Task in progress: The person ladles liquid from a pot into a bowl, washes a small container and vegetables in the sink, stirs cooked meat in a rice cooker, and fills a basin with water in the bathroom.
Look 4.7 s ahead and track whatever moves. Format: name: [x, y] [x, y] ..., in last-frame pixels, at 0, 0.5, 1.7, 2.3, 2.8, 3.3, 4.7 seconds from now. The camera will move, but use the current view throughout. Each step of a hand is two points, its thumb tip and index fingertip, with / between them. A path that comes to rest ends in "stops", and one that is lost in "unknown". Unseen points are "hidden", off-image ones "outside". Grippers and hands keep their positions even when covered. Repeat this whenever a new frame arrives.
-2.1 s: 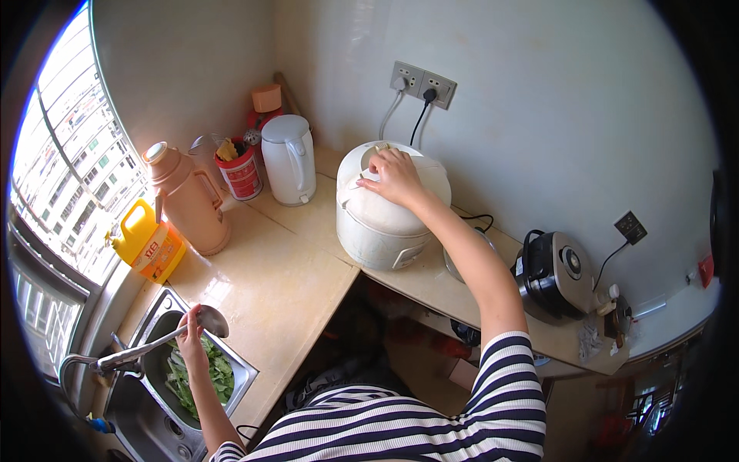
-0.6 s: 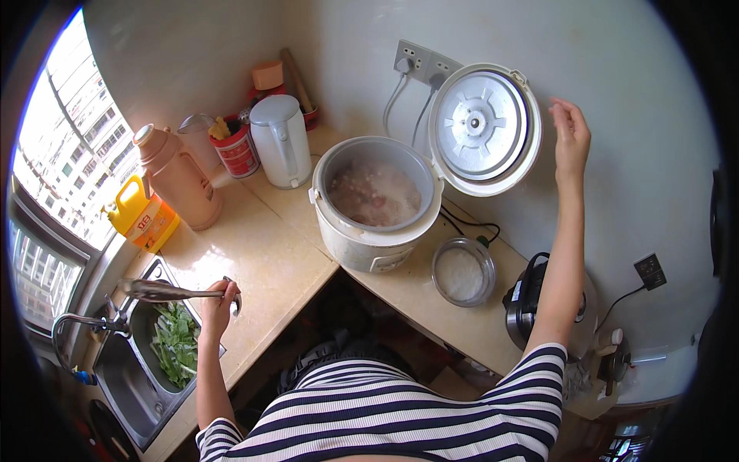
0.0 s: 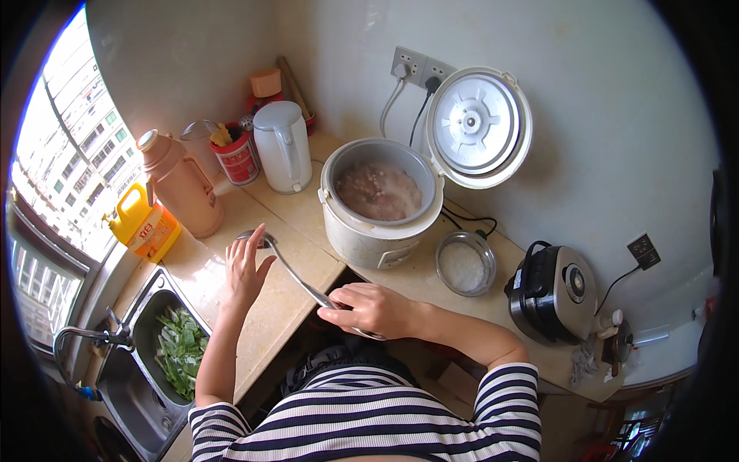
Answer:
steel ladle: [307, 288] [402, 203] [398, 195] [432, 187] [412, 196] [420, 188] [416, 194]
left hand: [272, 257]/[265, 237] [289, 286]/[290, 272] [329, 278]/[332, 256] [344, 269]/[345, 234] [345, 268]/[348, 235] [320, 280]/[321, 251] [300, 300]/[300, 276]
right hand: [343, 321]/[328, 313] [422, 241]/[412, 229] [419, 221]/[407, 213] [444, 168]/[440, 176] [438, 181]/[434, 183] [449, 175]/[445, 176] [412, 196]/[411, 195]

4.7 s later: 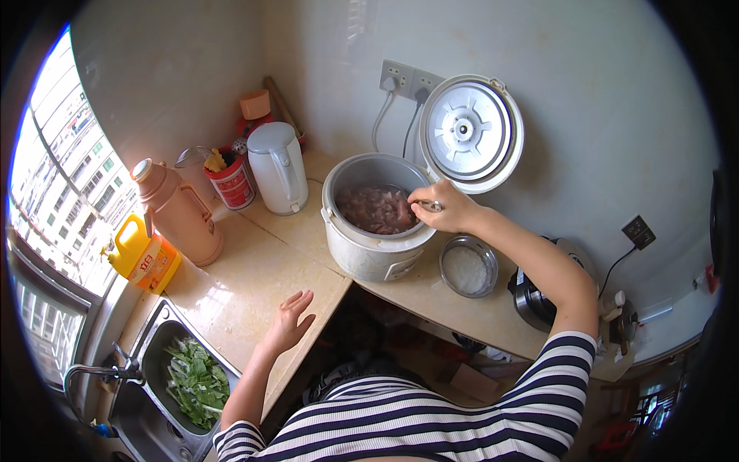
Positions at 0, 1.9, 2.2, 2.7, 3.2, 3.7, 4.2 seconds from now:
steel ladle: [420, 204] [408, 205] [387, 217] [389, 227] [419, 218] [411, 225] [391, 220]
right hand: [418, 207]/[416, 206] [421, 212]/[417, 209] [404, 232]/[400, 227] [403, 257]/[400, 252] [435, 252]/[431, 245] [434, 264]/[426, 255] [414, 259]/[408, 251]

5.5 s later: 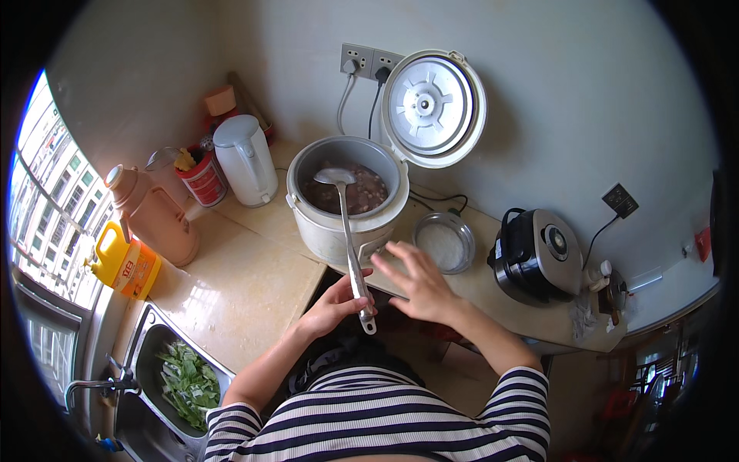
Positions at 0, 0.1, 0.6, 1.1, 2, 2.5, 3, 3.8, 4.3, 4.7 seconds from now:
steel ladle: [349, 243] [341, 243] [317, 255] [308, 253] [249, 277] [306, 252] [456, 264] [475, 282] [475, 281] [481, 271]
white rice cooker lid: [433, 109] [433, 109] [429, 107] [430, 107] [344, 174] stops
left hand: [367, 301]/[372, 273] [350, 304]/[357, 276] [305, 323]/[323, 296] [293, 325]/[309, 301] [272, 353]/[273, 322] [316, 335]/[320, 303] [400, 343]/[410, 322] [385, 345]/[387, 332] stops
right hand: [394, 295]/[378, 257] [433, 225]/[442, 187] [477, 108]/[482, 105] [478, 105]/[483, 103] [334, 206]/[317, 190] [326, 310]/[325, 292] [450, 310]/[455, 311] [489, 305]/[495, 300] stops

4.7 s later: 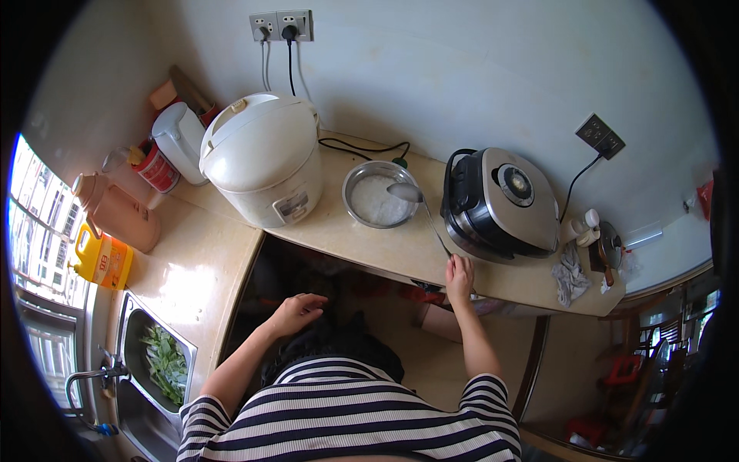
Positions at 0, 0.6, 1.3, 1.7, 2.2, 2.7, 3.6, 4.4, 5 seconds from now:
steel ladle: [434, 224] [436, 224] [430, 238] [431, 239] [431, 239] hidden hidden hidden hidden
left hand: [320, 313]/[325, 299] [318, 311]/[323, 298] [322, 312]/[326, 298] [322, 317]/[334, 305] [347, 323]/[349, 319] [468, 361]/[471, 360] [568, 366]/[566, 365] [579, 335]/[576, 334] [623, 292]/[620, 291]
right hand: [449, 261]/[453, 256] [454, 260]/[456, 254] [455, 269]/[461, 254] [437, 344]/[442, 340] [375, 451]/[376, 449] outside [485, 443]/[482, 443] [603, 388]/[602, 387] [601, 380]/[600, 380]

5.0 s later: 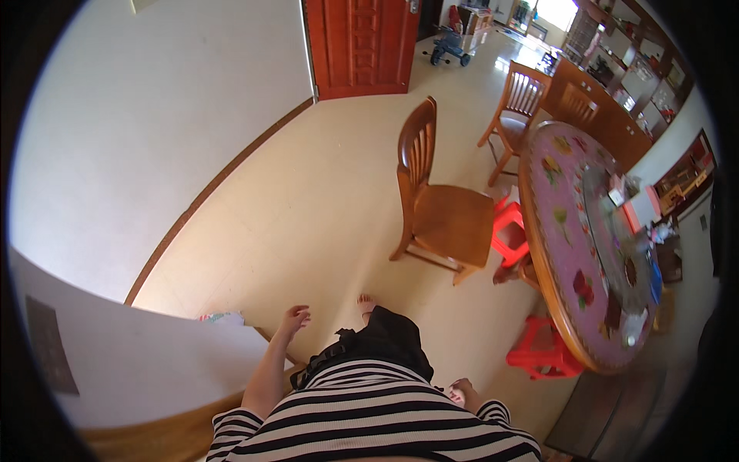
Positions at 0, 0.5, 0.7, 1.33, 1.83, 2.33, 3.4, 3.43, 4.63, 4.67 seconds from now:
left hand: [306, 312]/[308, 308] [260, 298]/[261, 299] [262, 232]/[264, 234] [329, 125]/[329, 127] [367, 87]/[368, 88] [431, 72]/[431, 74] [528, 76]/[528, 79] [527, 77]/[527, 79] [591, 121]/[591, 122] [591, 121]/[590, 122]
right hand: [449, 390]/[448, 389] [446, 172]/[445, 174] [450, 174]/[449, 173] [469, 179]/[469, 183] [471, 98]/[473, 101] [523, 110]/[523, 110] [585, 96]/[586, 98] [587, 96]/[588, 98] [600, 155]/[600, 154] [605, 157]/[604, 156]

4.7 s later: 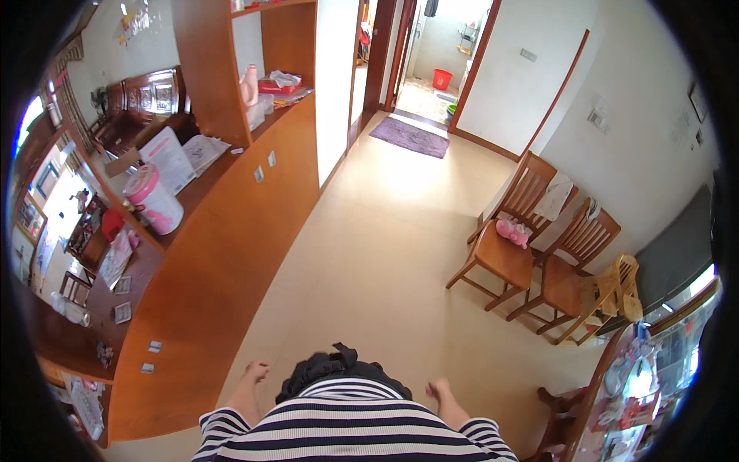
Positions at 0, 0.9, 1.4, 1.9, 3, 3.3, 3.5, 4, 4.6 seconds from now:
left hand: [269, 368]/[269, 365] [353, 175]/[353, 176] [333, 153]/[335, 153] [397, 103]/[397, 104] [409, 76]/[409, 77] [400, 83]/[399, 85] [402, 83]/[401, 84] [399, 89]/[399, 90] [394, 91]/[393, 92]
right hand: [430, 382]/[429, 385] [450, 273]/[448, 277] [434, 124]/[433, 125] [461, 177]/[461, 176] [456, 112]/[456, 113] [455, 104]/[454, 105] [452, 98]/[452, 99] [449, 109]/[449, 112] [456, 119]/[454, 120]

